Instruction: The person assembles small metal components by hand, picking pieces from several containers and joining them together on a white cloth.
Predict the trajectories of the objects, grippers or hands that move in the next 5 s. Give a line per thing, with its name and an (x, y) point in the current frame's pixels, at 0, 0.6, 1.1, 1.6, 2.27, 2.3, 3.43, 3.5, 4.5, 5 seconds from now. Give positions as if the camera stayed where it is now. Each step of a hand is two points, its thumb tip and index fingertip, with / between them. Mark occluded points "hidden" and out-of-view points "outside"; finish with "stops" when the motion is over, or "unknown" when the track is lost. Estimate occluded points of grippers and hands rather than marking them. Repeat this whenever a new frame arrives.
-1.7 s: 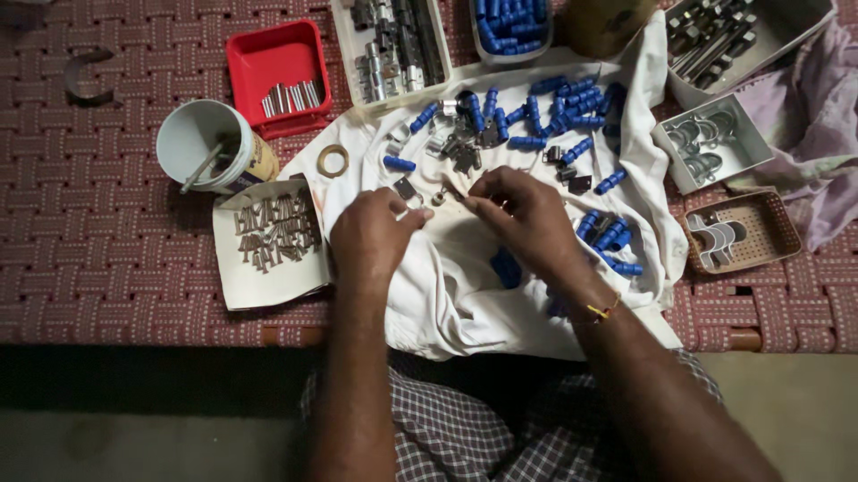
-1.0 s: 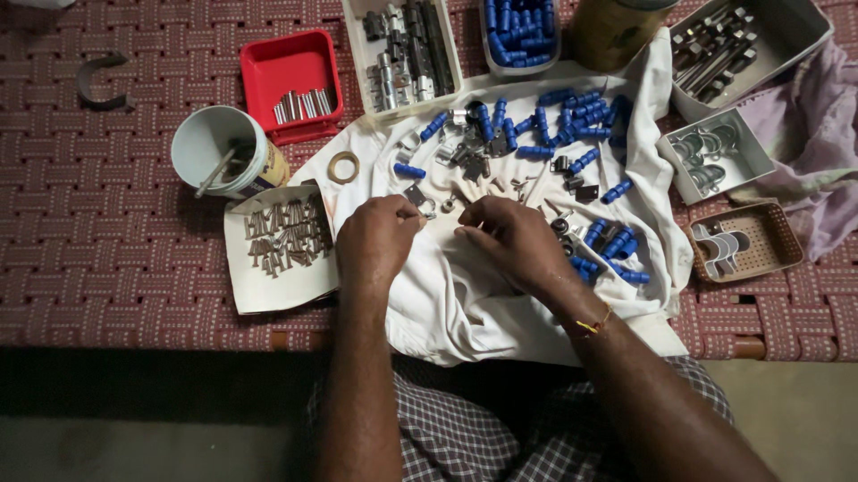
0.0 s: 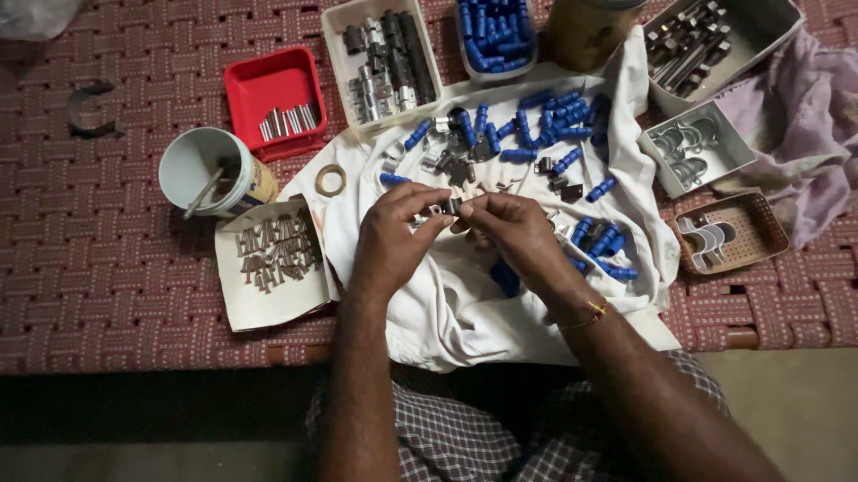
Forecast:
blue plastic hose connector: (466, 127) (466, 127) (466, 127) (466, 127) (466, 127) (466, 127) (466, 127) (466, 127) (462, 105) outside
small dark metal clip: (452, 206) (420, 189) (339, 77) (334, 52) (339, 51) (339, 50) hidden hidden hidden hidden
left hand: (447, 222)/(448, 193) (422, 204)/(418, 182) (333, 90)/(331, 72) (326, 58)/(331, 45) (334, 63)/(335, 51) (336, 64)/(336, 52) (385, 89)/(376, 98) (407, 108)/(397, 113) (467, 132)/(470, 90) (459, 25)/outside
right hand: (464, 208)/(459, 225) (452, 210)/(455, 216) (447, 212)/(450, 208) (449, 214)/(449, 209) (447, 214)/(448, 212) (446, 215)/(448, 212) (447, 216)/(447, 211) (447, 219)/(447, 211) (448, 235)/(450, 217) (450, 236)/(451, 215)

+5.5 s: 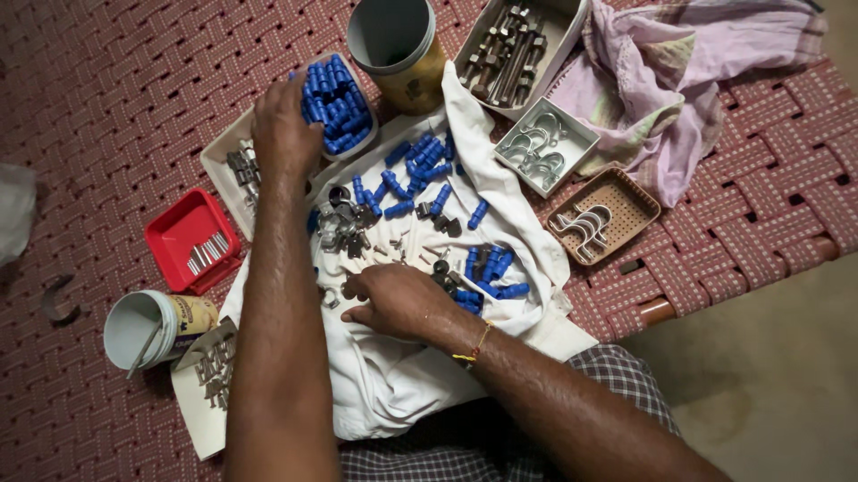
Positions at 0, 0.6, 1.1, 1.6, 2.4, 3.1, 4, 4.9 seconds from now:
blue plastic hose connector: (304, 276) (304, 276) (304, 276) (304, 276) (304, 276) (307, 283) (367, 262) (330, 229)
left hand: (316, 128)/(297, 69) (327, 123)/(319, 105) (297, 174)/(288, 162) (297, 285)/(290, 274) (286, 285)/(282, 274) (319, 285)/(292, 276) (373, 291)/(344, 252) (339, 249)/(306, 209)
right hand: (349, 320)/(352, 296) (351, 319)/(354, 296) (350, 316)/(355, 294) (362, 289)/(372, 284) (391, 285)/(395, 280) (370, 330)/(373, 312) (373, 270)/(368, 261) (356, 269)/(370, 251)

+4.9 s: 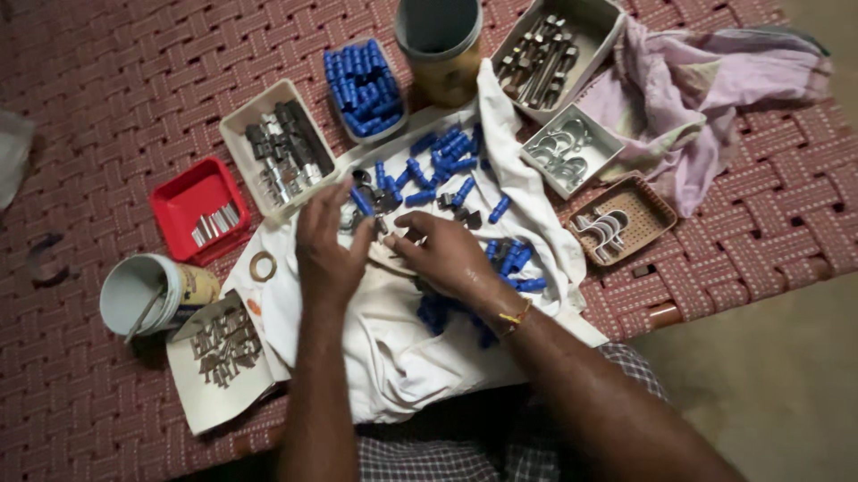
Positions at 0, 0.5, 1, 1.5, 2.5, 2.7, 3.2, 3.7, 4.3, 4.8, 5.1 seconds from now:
blue plastic hose connector: (361, 201) (343, 62) (351, 64) (342, 66) (343, 64) (341, 66) hidden hidden hidden hidden hidden
left hand: (370, 220)/(346, 176) (357, 91)/(348, 53) (365, 100)/(364, 61) (357, 91)/(354, 65) (358, 80)/(347, 49) (349, 77)/(356, 61) (363, 95)/(367, 85) (356, 90)/(361, 76) (347, 166)/(336, 169) (350, 260)/(348, 255) (349, 263)/(343, 257)
right hand: (388, 241)/(399, 226) (383, 251)/(394, 228) (380, 251)/(391, 237) (380, 253)/(388, 236) (379, 254)/(389, 236) (379, 253)/(387, 233) (378, 255)/(388, 236) (378, 258)/(389, 238) (384, 254)/(389, 237) (409, 223)/(412, 222) (435, 206)/(436, 211)

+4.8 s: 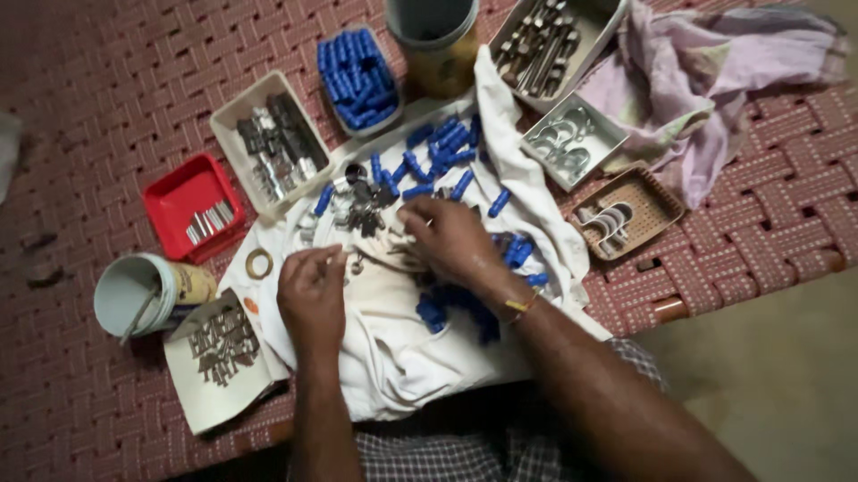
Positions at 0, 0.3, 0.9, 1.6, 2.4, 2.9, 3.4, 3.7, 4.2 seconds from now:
dark metal clip with holes: hidden hidden hidden hidden (407, 241) (402, 242) (393, 242) (385, 242) (379, 239)
left hand: (342, 255)/(340, 250) (341, 258)/(335, 253) (375, 255)/(365, 240) (399, 270)/(384, 238) (411, 262)/(403, 237) (389, 253)/(388, 237) (388, 257)/(384, 236) (381, 249)/(375, 236) (356, 253)/(352, 236)
right hand: (402, 218)/(405, 216) (429, 199)/(430, 205) (409, 245)/(409, 234) (401, 265)/(401, 252) (408, 234)/(402, 227) (413, 239)/(396, 220) (401, 243)/(394, 226) (400, 240)/(392, 227) (414, 232)/(407, 225)

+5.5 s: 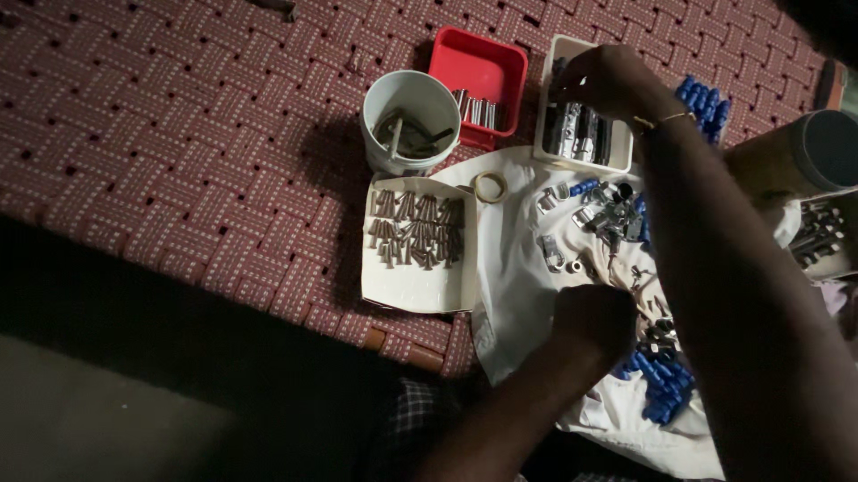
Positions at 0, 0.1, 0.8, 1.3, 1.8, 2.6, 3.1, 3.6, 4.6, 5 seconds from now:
dark square metal clip: (548, 246) (548, 246) (548, 246) (548, 246) (548, 246) (548, 246) (548, 246) (550, 245) (624, 290) (628, 289)
left hand: (624, 324)/(616, 325) (628, 325)/(616, 327) (626, 324)/(618, 325) (639, 313)/(625, 309) (617, 296)/(611, 300) (553, 223)/(552, 211) (554, 231)/(549, 229) (554, 250)/(555, 234) (622, 294)/(631, 288) (621, 287)/(635, 284)
right hand: (559, 94)/(555, 94) (554, 94)/(551, 92) (567, 92)/(561, 89) (603, 60)/(598, 75) (704, 283)/(686, 274) (627, 315)/(622, 300) (614, 329)/(613, 322) (617, 320)/(615, 308) (636, 301)/(624, 285) (639, 302)/(623, 288)

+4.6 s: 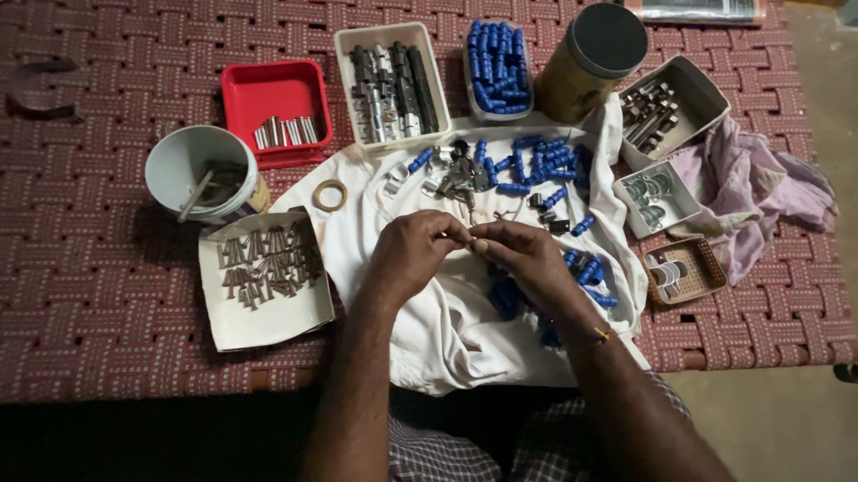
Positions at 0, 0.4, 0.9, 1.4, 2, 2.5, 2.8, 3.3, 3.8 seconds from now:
dark square metal clip: (469, 240) (471, 237) (438, 76) (413, 34) hidden hidden hidden hidden hidden
left hand: (459, 246)/(465, 237) (453, 241)/(464, 233) (459, 226)/(456, 210) (461, 219)/(459, 208) (448, 223)/(454, 213) (447, 213)/(441, 206) (439, 209)/(433, 209) (411, 209)/(406, 210) (415, 216)/(410, 216)
right hand: (481, 245)/(471, 235) (482, 245)/(471, 238) (446, 81)/(438, 74) (412, 34)/(417, 33) (417, 19)/(414, 10) (510, 157)/(516, 147) (532, 218)/(538, 209) (528, 232)/(528, 217) (473, 278)/(475, 268)

